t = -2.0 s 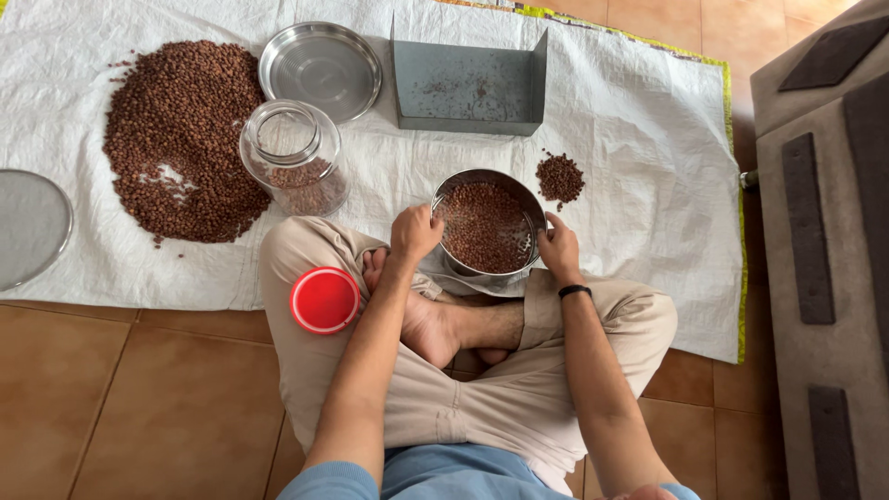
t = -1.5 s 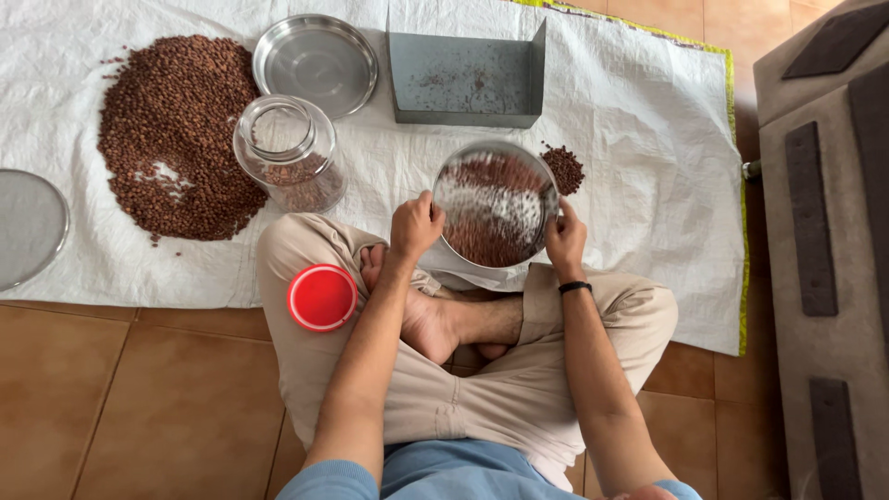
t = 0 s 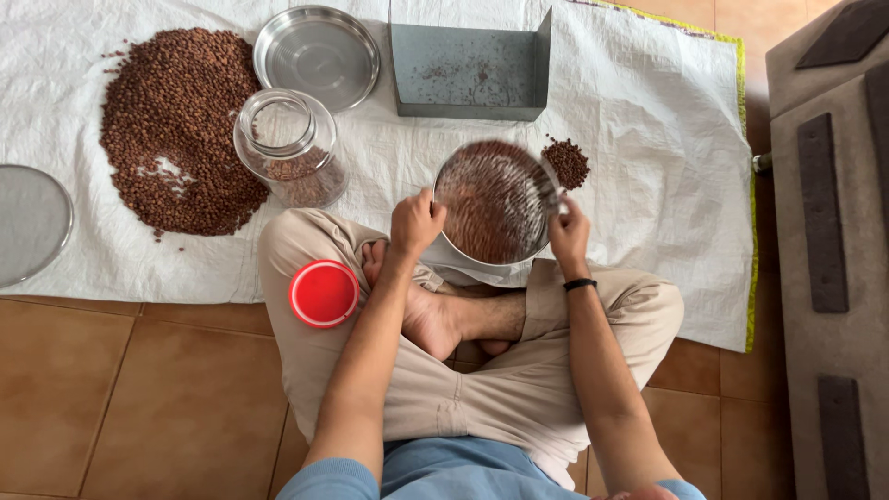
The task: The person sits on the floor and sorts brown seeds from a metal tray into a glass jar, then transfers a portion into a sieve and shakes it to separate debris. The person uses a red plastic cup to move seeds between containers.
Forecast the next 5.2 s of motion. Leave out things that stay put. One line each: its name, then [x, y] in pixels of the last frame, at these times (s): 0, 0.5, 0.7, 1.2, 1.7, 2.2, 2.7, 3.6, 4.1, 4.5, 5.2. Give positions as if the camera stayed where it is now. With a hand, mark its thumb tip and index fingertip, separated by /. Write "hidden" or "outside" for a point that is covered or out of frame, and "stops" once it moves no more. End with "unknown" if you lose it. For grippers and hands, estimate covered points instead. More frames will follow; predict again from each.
left hand: [440, 199]/[430, 204] [440, 197]/[430, 198] [440, 199]/[432, 202] [449, 210]/[441, 213] [433, 198]/[423, 203] [434, 197]/[424, 200] [422, 192]/[416, 194] [437, 207]/[425, 209] stops

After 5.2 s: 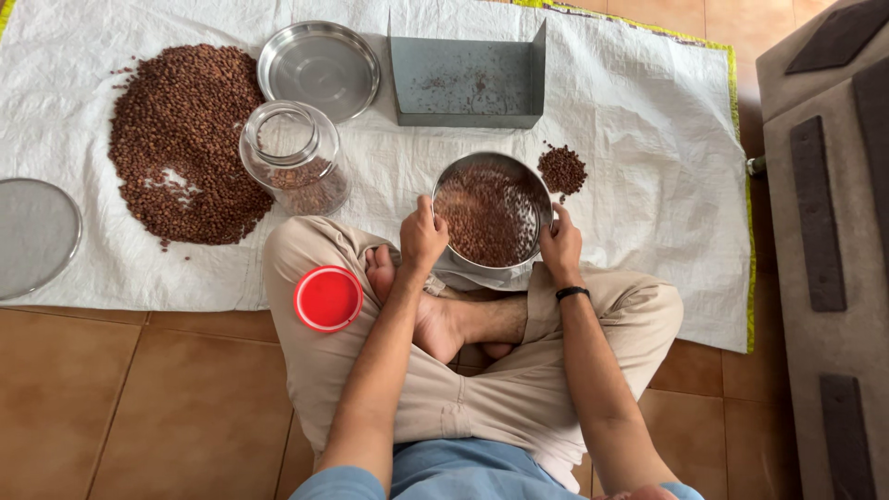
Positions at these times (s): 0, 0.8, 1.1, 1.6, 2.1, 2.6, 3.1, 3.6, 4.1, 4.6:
round steel sieve: [492, 212] [505, 208] [504, 210] [503, 197] [522, 197] [528, 195] [500, 199] [496, 202] [492, 194] [521, 191]
left hand: [437, 213]/[429, 202] [448, 210]/[439, 196] [451, 208]/[440, 189] [455, 210]/[439, 171] [478, 215]/[449, 176] [476, 205]/[453, 181] [442, 195]/[428, 183] [431, 199]/[429, 195] [434, 195]/[420, 183] [469, 203]/[447, 179]
right hand: [548, 223]/[557, 201] [545, 221]/[564, 199] [546, 226]/[546, 216] [548, 217]/[544, 209] [566, 204]/[551, 204] [586, 192]/[569, 183] [567, 219]/[555, 201] [558, 219]/[565, 199] [552, 216]/[555, 200] [570, 218]/[571, 196]

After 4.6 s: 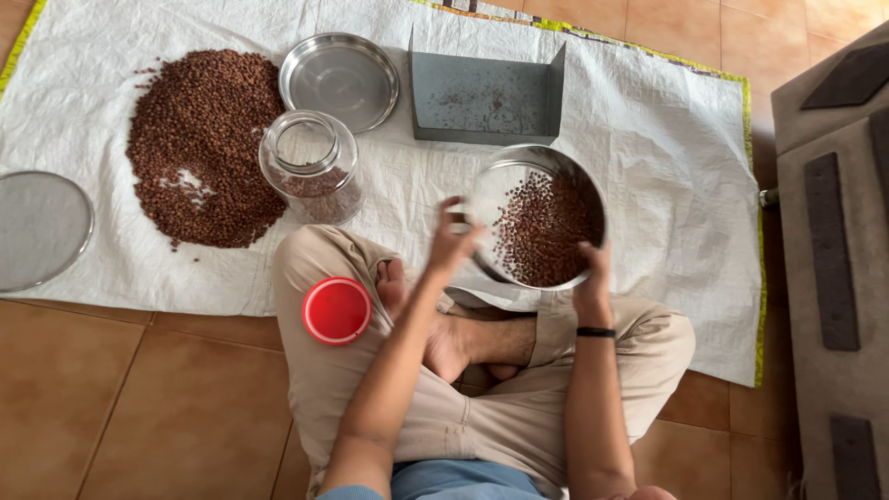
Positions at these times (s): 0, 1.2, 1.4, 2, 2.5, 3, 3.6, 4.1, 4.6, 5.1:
round steel sieve: [536, 218] [499, 215] [537, 223] [553, 232] [552, 230] [541, 230] [548, 236] [536, 231] [535, 226] [539, 234]
left hand: [484, 227]/[463, 202] [448, 219]/[425, 199] [488, 247]/[460, 217] [503, 254]/[470, 216] [504, 255]/[475, 224] [496, 252]/[470, 226] [502, 261]/[472, 229] [497, 252]/[468, 224] [495, 238]/[470, 216] [482, 229]/[463, 208]
right hand: [584, 247]/[586, 225] [556, 252]/[572, 233] [592, 244]/[583, 234] [610, 244]/[597, 235] [610, 244]/[590, 234] [598, 244]/[582, 238] [605, 243]/[587, 240] [590, 243]/[569, 239] [592, 246]/[577, 242] [593, 246]/[590, 232]

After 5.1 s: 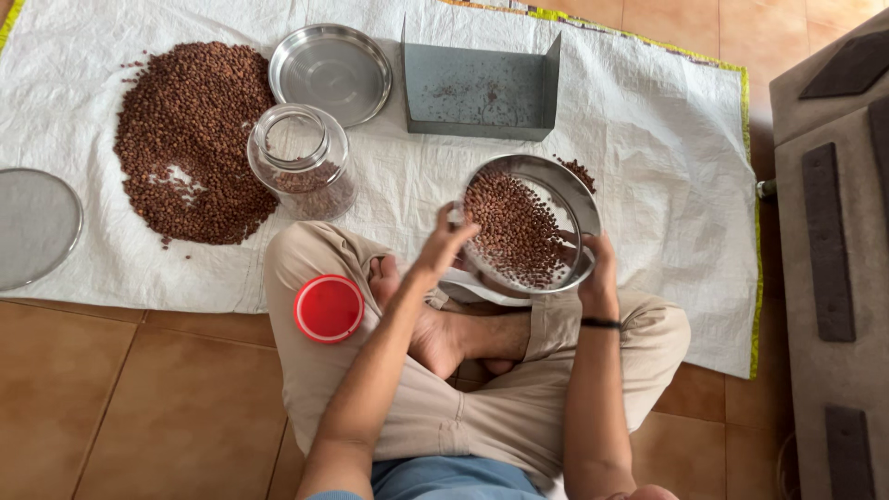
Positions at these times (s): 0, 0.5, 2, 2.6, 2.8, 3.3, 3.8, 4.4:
round steel sieve: [528, 225] [527, 231] [519, 221] [493, 219] [489, 214] [460, 206] [460, 203] [456, 200]
grey rectangular metal tray: [481, 89] [481, 89] [481, 89] [481, 89] [481, 89] [481, 89] [474, 83] [480, 59]
left hand: [472, 220]/[452, 199] [483, 239]/[454, 205] [477, 237]/[451, 199] [449, 229]/[430, 202] [445, 229]/[424, 209] [445, 243]/[423, 243] [459, 249]/[436, 244] [461, 242]/[440, 237]
right hand: [582, 238]/[579, 223] [581, 241]/[560, 235] [566, 241]/[551, 236] [529, 253]/[537, 227] [526, 243]/[538, 218] [504, 209]/[516, 186] [462, 123]/[463, 108] [447, 91]/[438, 93]

